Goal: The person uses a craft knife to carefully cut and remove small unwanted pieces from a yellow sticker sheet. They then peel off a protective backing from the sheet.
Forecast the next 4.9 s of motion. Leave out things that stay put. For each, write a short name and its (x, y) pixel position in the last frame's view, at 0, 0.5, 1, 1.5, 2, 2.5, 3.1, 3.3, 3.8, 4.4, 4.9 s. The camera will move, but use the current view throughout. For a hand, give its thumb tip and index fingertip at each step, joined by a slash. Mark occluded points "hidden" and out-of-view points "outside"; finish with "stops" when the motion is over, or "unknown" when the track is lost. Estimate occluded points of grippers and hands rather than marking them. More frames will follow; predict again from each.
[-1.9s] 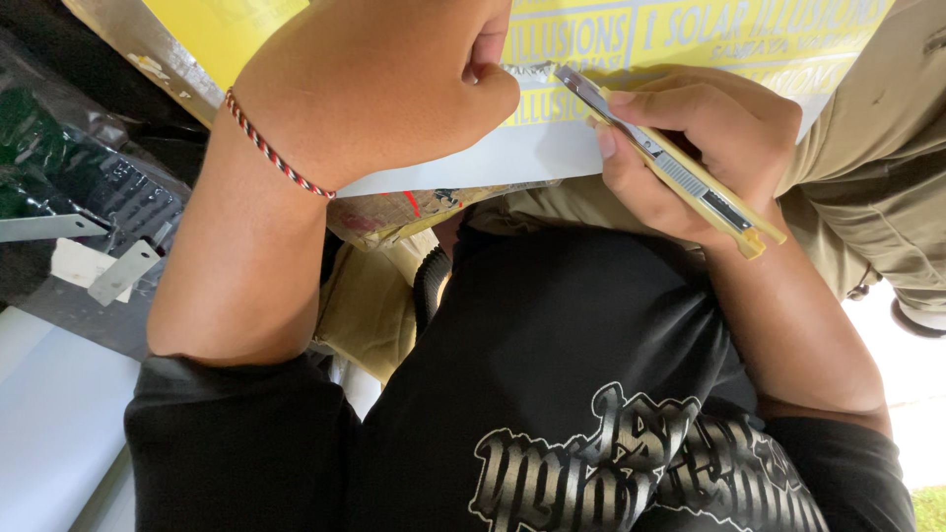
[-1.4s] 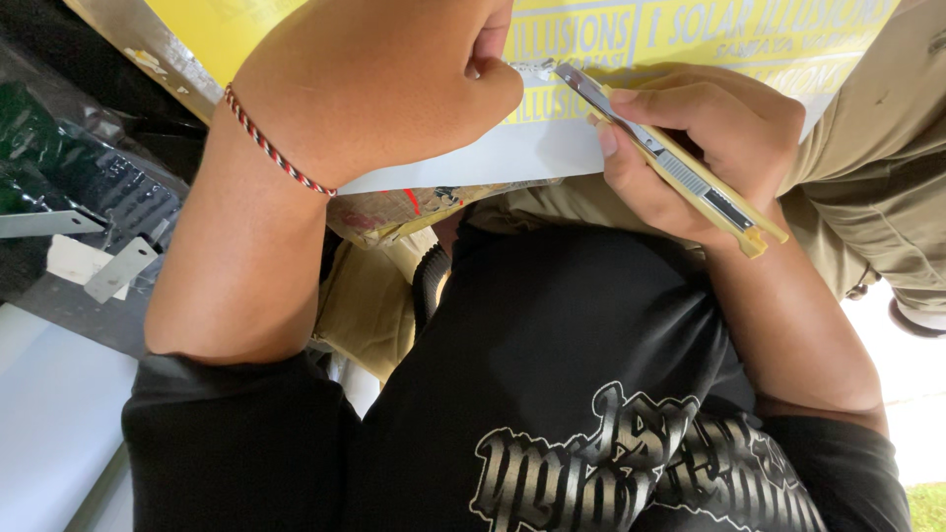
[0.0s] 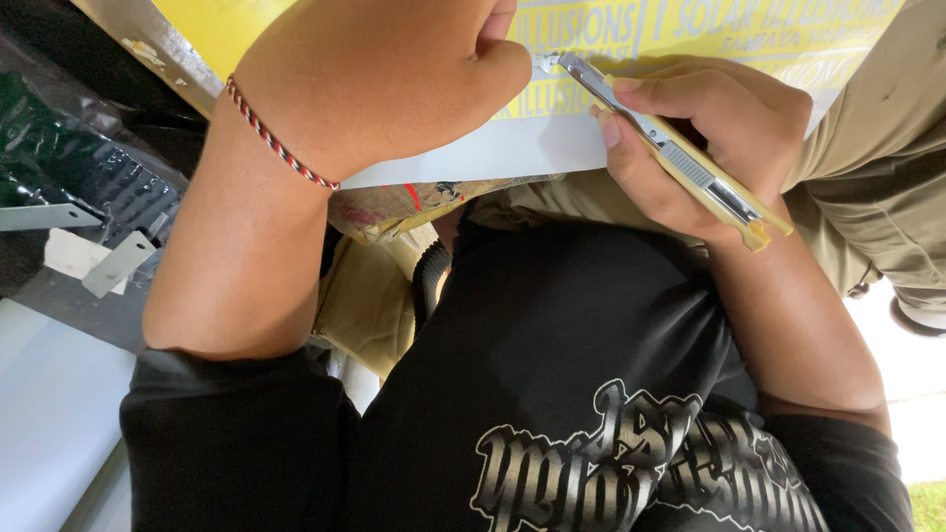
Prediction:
yellow craft knife: (670, 151) (678, 148) (688, 142) (692, 144) (674, 144) (677, 135) (697, 135) (698, 134) (689, 144) (667, 162) (657, 167)
left hand: (492, 51)/(467, 44) (491, 58)/(463, 45) (496, 83)/(507, 39) (502, 74)/(516, 46) (509, 73)/(515, 54) (506, 68)/(508, 58) (530, 43)/(510, 64) (555, 50)/(530, 72) (519, 53)/(513, 60) (501, 38)/(489, 57) (495, 36)/(477, 61)
right hand: (613, 121)/(637, 97) (616, 120)/(641, 95) (624, 121)/(652, 96) (632, 132)/(653, 97) (616, 125)/(642, 93) (615, 108)/(649, 84) (637, 111)/(664, 82) (631, 106)/(663, 80) (629, 125)/(662, 95) (613, 136)/(635, 109) (603, 135)/(634, 109)

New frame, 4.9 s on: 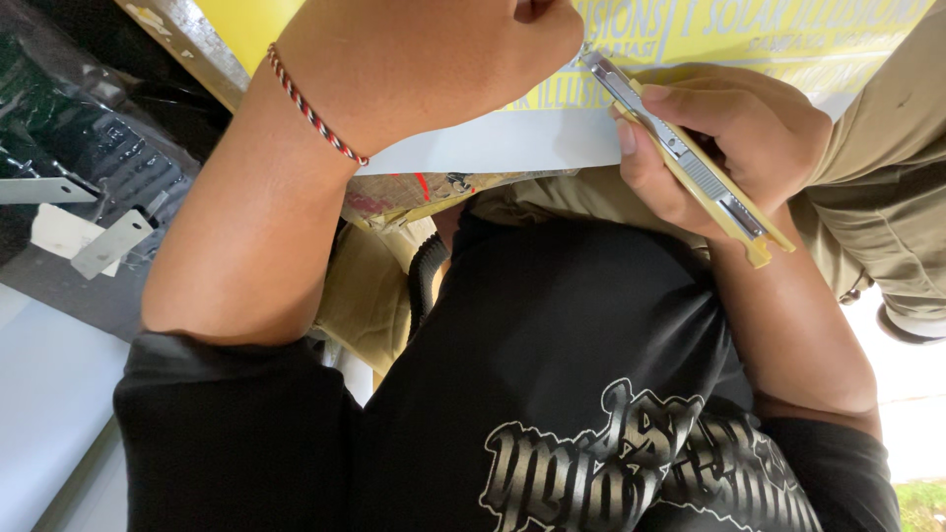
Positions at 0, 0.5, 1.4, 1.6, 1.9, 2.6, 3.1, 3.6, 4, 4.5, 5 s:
left hand: (520, 7)/(498, 34) (527, 26)/(507, 33) (546, 36)/(557, 32) (530, 31)/(539, 40) (525, 29)/(537, 38) (537, 47)/(529, 39) (534, 52)/(531, 42) (531, 57)/(527, 42) (529, 59)/(521, 49) (540, 48)/(524, 41) (526, 47)/(515, 43)

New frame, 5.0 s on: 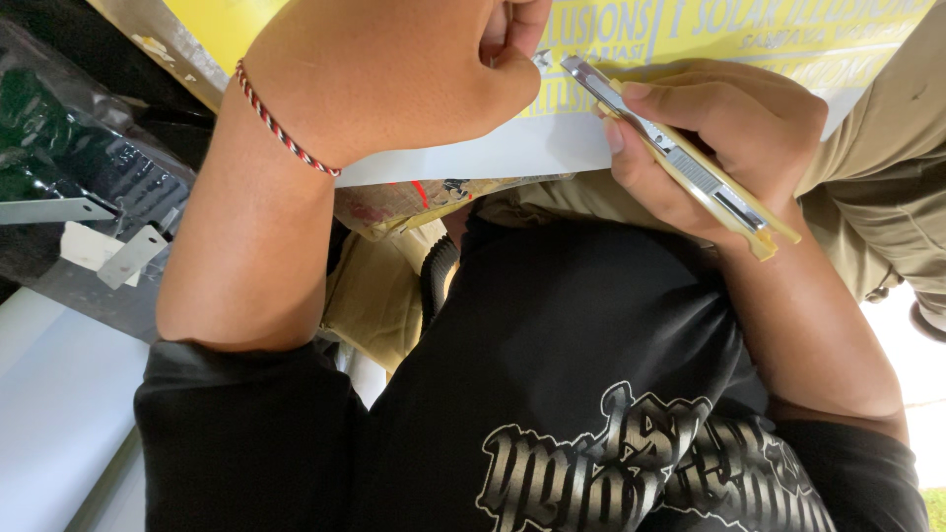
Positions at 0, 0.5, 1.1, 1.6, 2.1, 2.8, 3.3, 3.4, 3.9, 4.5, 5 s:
left hand: (517, 63)/(506, 59) (522, 40)/(513, 39) (526, 17)/(487, 51) (514, 19)/(487, 49) (519, 33)/(511, 36) (523, 45)/(510, 43) (516, 60)/(506, 55) (517, 60)/(505, 53) (517, 57)/(502, 55) (517, 48)/(505, 48) (516, 39)/(505, 37)

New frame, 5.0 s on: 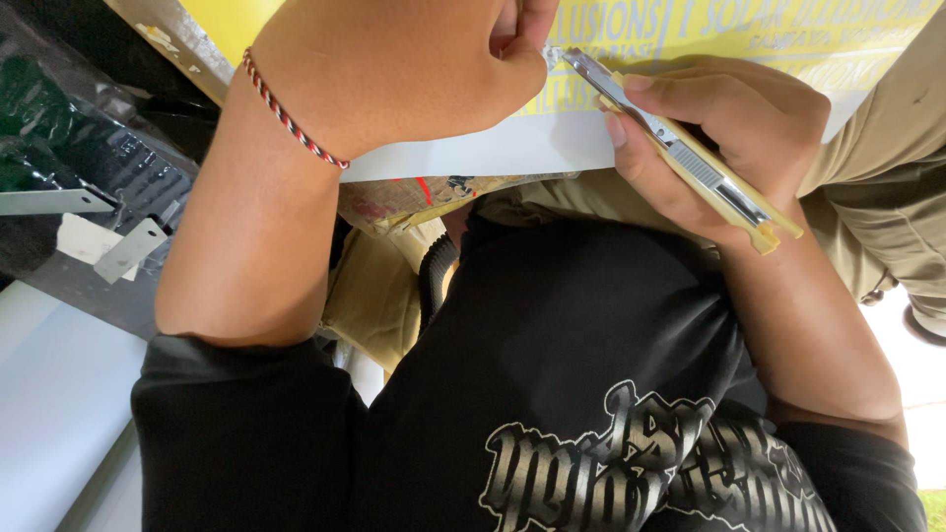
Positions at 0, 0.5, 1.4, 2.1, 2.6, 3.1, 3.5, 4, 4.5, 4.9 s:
yellow craft knife: (680, 146) (684, 145) (696, 144) (604, 136) (584, 134) (720, 150) (678, 139) (650, 160) stops
thin crinkled strip of sticker vinyl: (553, 56) (549, 57) (554, 51) (525, 68) (511, 65) stops
left hand: (526, 38)/(514, 36) (520, 53)/(502, 48) (508, 38)/(506, 32) (495, 46)/(476, 34) (483, 49)/(461, 37) (486, 51)/(472, 28) (498, 56)/(471, 38) (486, 71)/(471, 47) stops
right hand: (616, 117)/(642, 91) (621, 123)/(646, 93) (626, 119)/(655, 94) (560, 117)/(557, 117) (546, 126)/(548, 115) (632, 125)/(630, 40) (622, 115)/(653, 73) (573, 120)/(606, 102) (575, 111)/(605, 100) (576, 108)/(603, 99)

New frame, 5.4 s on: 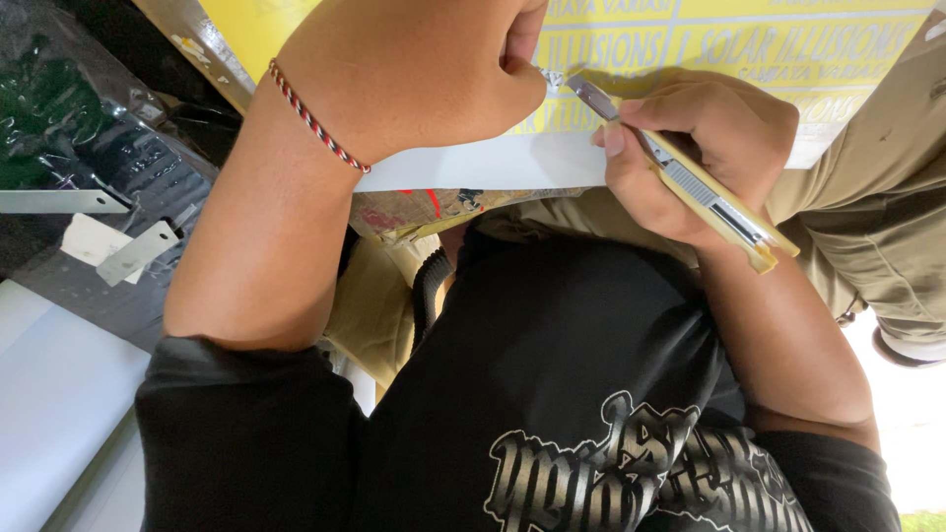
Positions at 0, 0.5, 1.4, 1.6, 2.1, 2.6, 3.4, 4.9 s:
thin crinkled strip of sticker vinyl: (551, 78) (547, 84) (528, 96) (526, 94) stops
left hand: (525, 81)/(502, 59) (520, 76)/(502, 55) (484, 104)/(469, 99) (485, 105)/(464, 100) (490, 98)/(463, 88) (490, 90)/(461, 84) (490, 88)/(460, 85) (480, 87)/(461, 81)
right hand: (610, 123)/(635, 117) (614, 128)/(645, 118) (601, 136)/(639, 119) (600, 137)/(639, 117) (601, 136)/(637, 120) (607, 138)/(646, 118) (600, 139)/(633, 127) (600, 134)/(642, 121)

